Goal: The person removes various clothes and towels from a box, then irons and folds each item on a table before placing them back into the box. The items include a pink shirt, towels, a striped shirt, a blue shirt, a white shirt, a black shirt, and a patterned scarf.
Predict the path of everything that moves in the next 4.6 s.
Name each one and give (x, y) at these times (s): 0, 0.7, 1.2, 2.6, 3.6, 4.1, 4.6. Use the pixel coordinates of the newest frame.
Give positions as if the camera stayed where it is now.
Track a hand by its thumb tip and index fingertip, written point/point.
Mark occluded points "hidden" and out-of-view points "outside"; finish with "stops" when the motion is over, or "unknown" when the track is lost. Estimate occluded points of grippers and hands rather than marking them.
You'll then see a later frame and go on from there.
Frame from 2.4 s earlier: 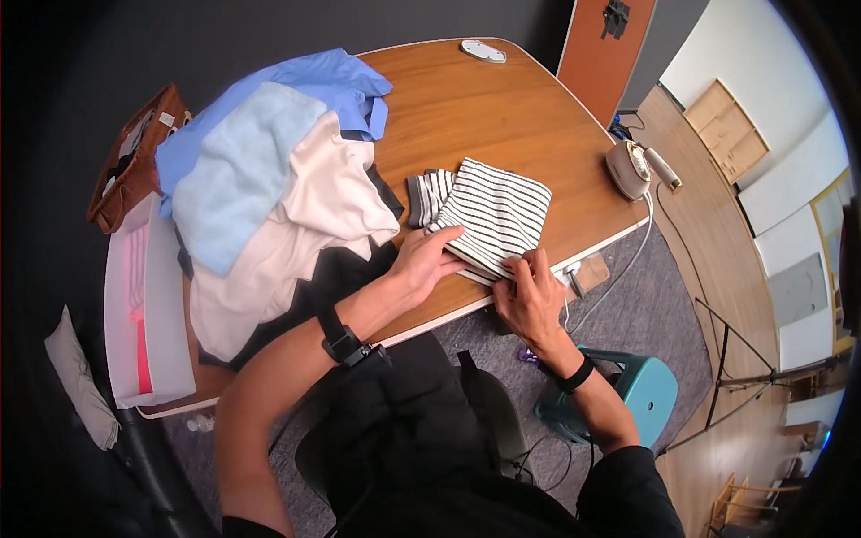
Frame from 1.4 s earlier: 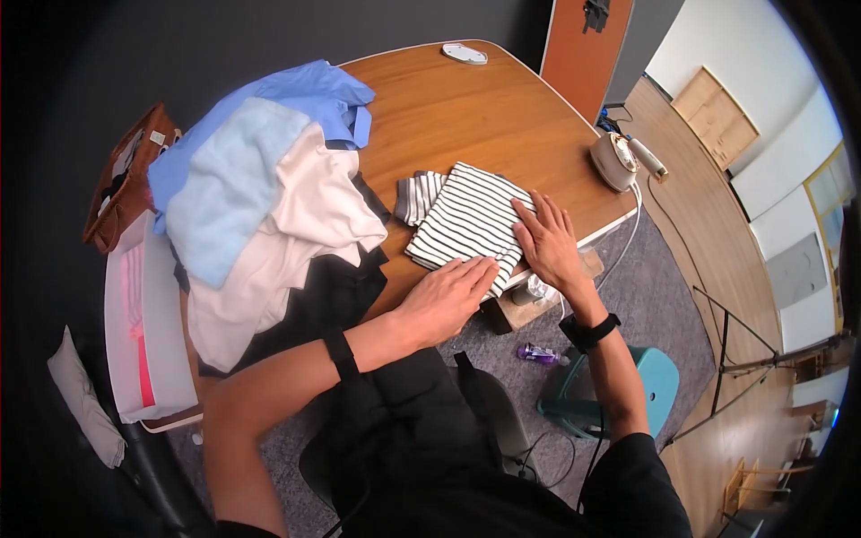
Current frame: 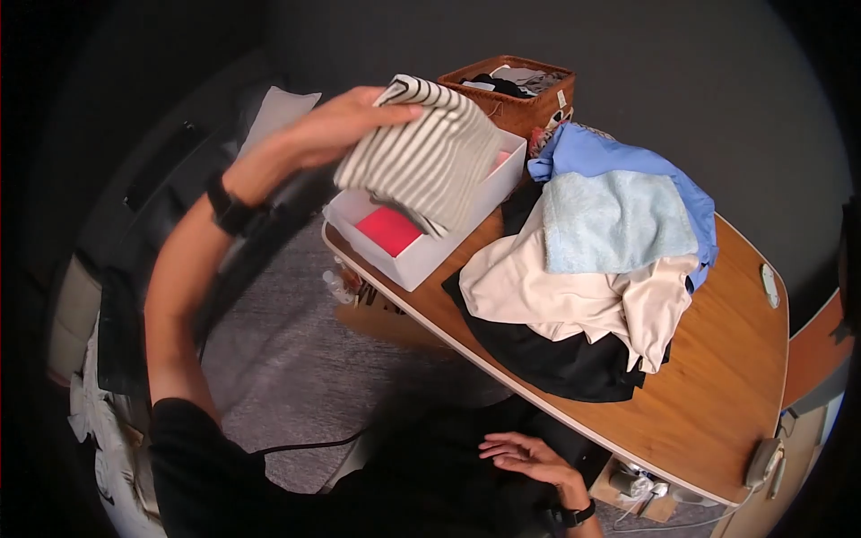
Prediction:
black-and-white striped shirt: (420, 155) (402, 196) (406, 205) (408, 222) (401, 229) (413, 219) (413, 219)
left hand: (422, 111)/(429, 117) (397, 164)/(397, 174) (375, 189)/(383, 163) (418, 203)/(423, 178) (428, 218)/(415, 194) (505, 178)/(512, 155) (598, 221)/(587, 187)
right hand: (496, 463)/(485, 437) (509, 447)/(498, 429) (510, 445)/(499, 428) (511, 445)/(501, 427) (513, 444)/(500, 427) (514, 454)/(505, 432) (624, 487)/(631, 475)

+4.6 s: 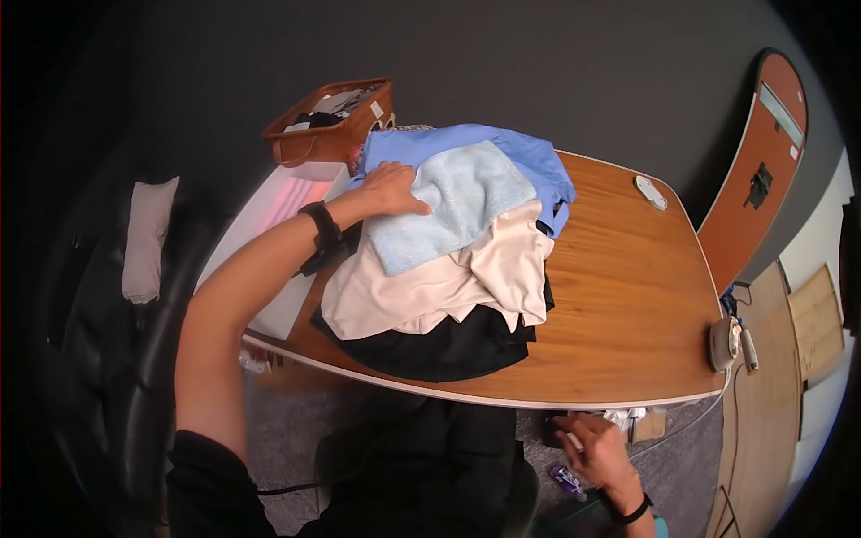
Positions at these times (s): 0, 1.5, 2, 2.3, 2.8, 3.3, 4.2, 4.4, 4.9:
light blue towel: (451, 204) (656, 296) (610, 337) (620, 346) (626, 349) (627, 355) (626, 357) (622, 329) (628, 334)
left hand: (423, 209)/(405, 183) (648, 332)/(666, 312) (580, 414)/(599, 381) (588, 407)/(604, 385) (594, 412)/(602, 389) (586, 395)/(591, 382) (629, 287)/(619, 291) (597, 221)/(593, 220) (599, 393)/(616, 348)
right hand: (562, 437)/(561, 424) (666, 406)/(664, 398) (661, 361)/(664, 343) (669, 377)/(666, 359) (678, 379)/(683, 377) (692, 378)/(694, 375) (703, 344)/(702, 332) (710, 287)/(714, 277) (656, 354)/(665, 327)

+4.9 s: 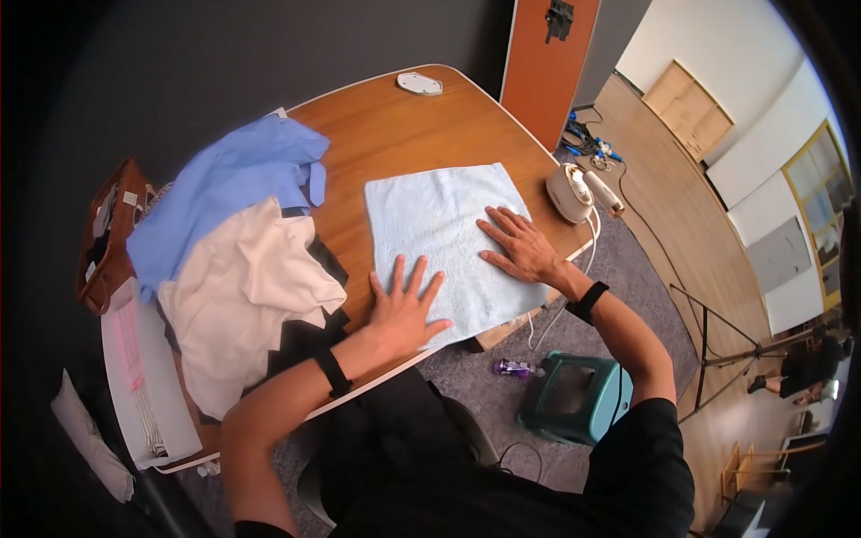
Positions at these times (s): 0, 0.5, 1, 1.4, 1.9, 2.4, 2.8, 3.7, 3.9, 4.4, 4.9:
light blue towel: (451, 245) (450, 243) (446, 233) (451, 236) (438, 232) stops
small cream electric iron: (577, 191) (577, 191) (577, 191) (574, 193) (553, 188) (514, 208) (542, 186) (515, 172) (512, 162) (437, 190) (481, 157)
left hand: (446, 326)/(437, 273) (446, 317)/(444, 271) (452, 319)/(442, 266) (456, 370)/(476, 319) (449, 363)/(468, 320) (444, 365)/(465, 325) (441, 366)/(464, 325) (435, 364)/(465, 324) (435, 364)/(465, 324) (429, 358)/(459, 319) (427, 355)/(460, 319)
right hand: (485, 254)/(484, 220) (478, 237)/(487, 207) (465, 199)/(479, 171) (575, 194)/(587, 178) (574, 193)/(577, 163) (534, 215)/(529, 185) (558, 183)/(556, 164) (538, 167)/(532, 148) (531, 160)/(523, 139) (472, 194)/(456, 168) (505, 150)/(498, 132)

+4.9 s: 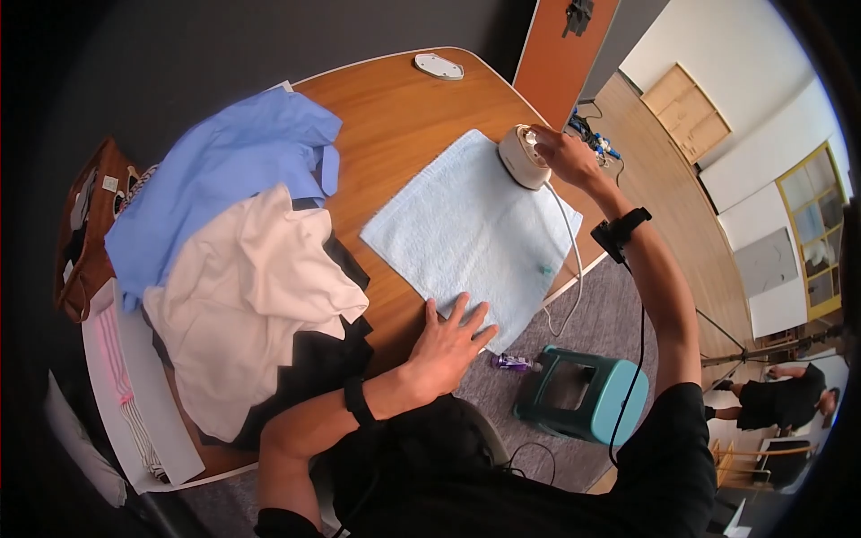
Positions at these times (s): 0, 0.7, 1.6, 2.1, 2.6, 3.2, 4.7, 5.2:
small cream electric iron: (527, 156) (503, 138) (567, 181) (513, 244) (516, 266) (566, 305) (564, 263) (531, 328)
left hand: (456, 366)/(493, 327) (458, 365)/(492, 327) (457, 368)/(493, 327) (462, 362)/(493, 335) (460, 361)/(493, 334) (461, 360)/(492, 334) (461, 365)/(488, 322) (449, 369)/(461, 329)
right hand: (542, 148)/(534, 129) (515, 128)/(509, 114) (579, 175)/(574, 151) (542, 259)/(527, 223) (537, 276)/(525, 239) (597, 312)/(584, 277) (595, 287)/(592, 251) (565, 336)/(554, 298)

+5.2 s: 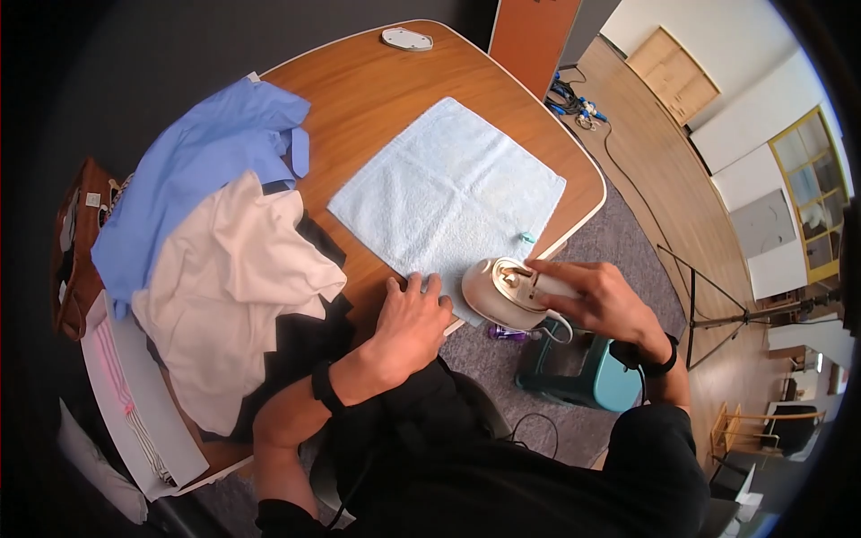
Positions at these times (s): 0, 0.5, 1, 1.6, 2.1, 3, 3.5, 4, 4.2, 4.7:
light blue towel: (448, 202) (448, 202) (468, 209) (454, 188) (485, 219) (461, 235) stops
small cream electric iron: (509, 292) (534, 171) (587, 218) (613, 273) (615, 268) (502, 202) (531, 160) (464, 158) (513, 144) (513, 117)
left hand: (433, 341)/(442, 299) (445, 348)/(473, 305) (434, 337)/(427, 308) (550, 240)/(530, 191) (487, 290)/(475, 269) (442, 298)/(412, 238) (443, 299)/(413, 239) (443, 301)/(415, 239) (441, 304)/(411, 241) (413, 240)/(385, 171)
right hand: (547, 298)/(530, 259) (558, 175)/(556, 145) (610, 222)/(611, 193) (637, 288)/(642, 265) (639, 288)/(643, 263) (520, 203)/(509, 171) (547, 162)/(534, 128) (477, 151)/(467, 123) (523, 137)/(515, 113) (527, 112)/(520, 84)

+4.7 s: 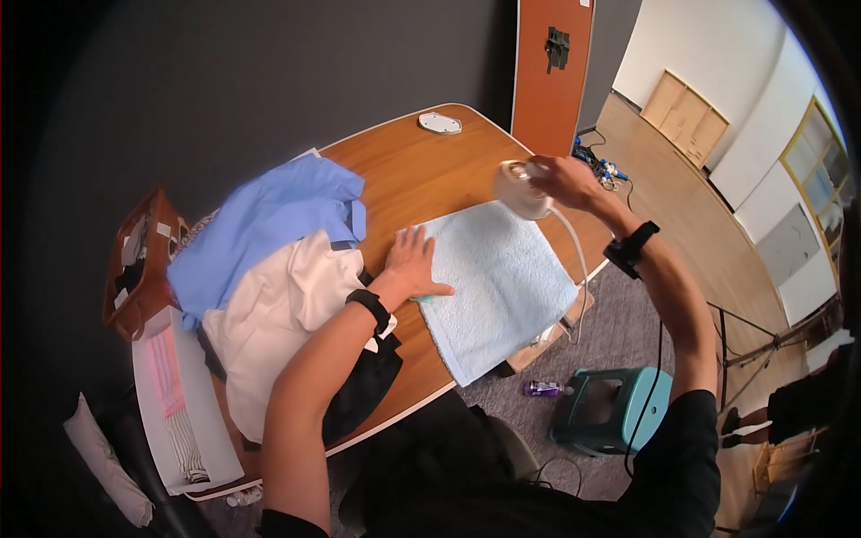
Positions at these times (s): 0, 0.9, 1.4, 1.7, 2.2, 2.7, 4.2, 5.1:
light blue towel: (490, 282) (490, 282) (487, 283) (494, 286) (504, 305) (487, 283) (481, 278) (505, 305)
small cream electric iron: (525, 188) (580, 205) stops
left hand: (451, 292)/(428, 238) (446, 289)/(420, 235) (454, 394)/(463, 334) (457, 365)/(460, 347) (477, 368)/(470, 362) (421, 286)/(406, 269) (473, 347)/(473, 301) (460, 378)/(480, 339)
right hand: (534, 183)/(528, 161) (587, 198)/(590, 193) (568, 297)/(582, 299) (581, 311)/(582, 311) (602, 313)/(594, 302) (538, 239)/(539, 233) (501, 285)/(503, 253) (528, 366)/(496, 342)

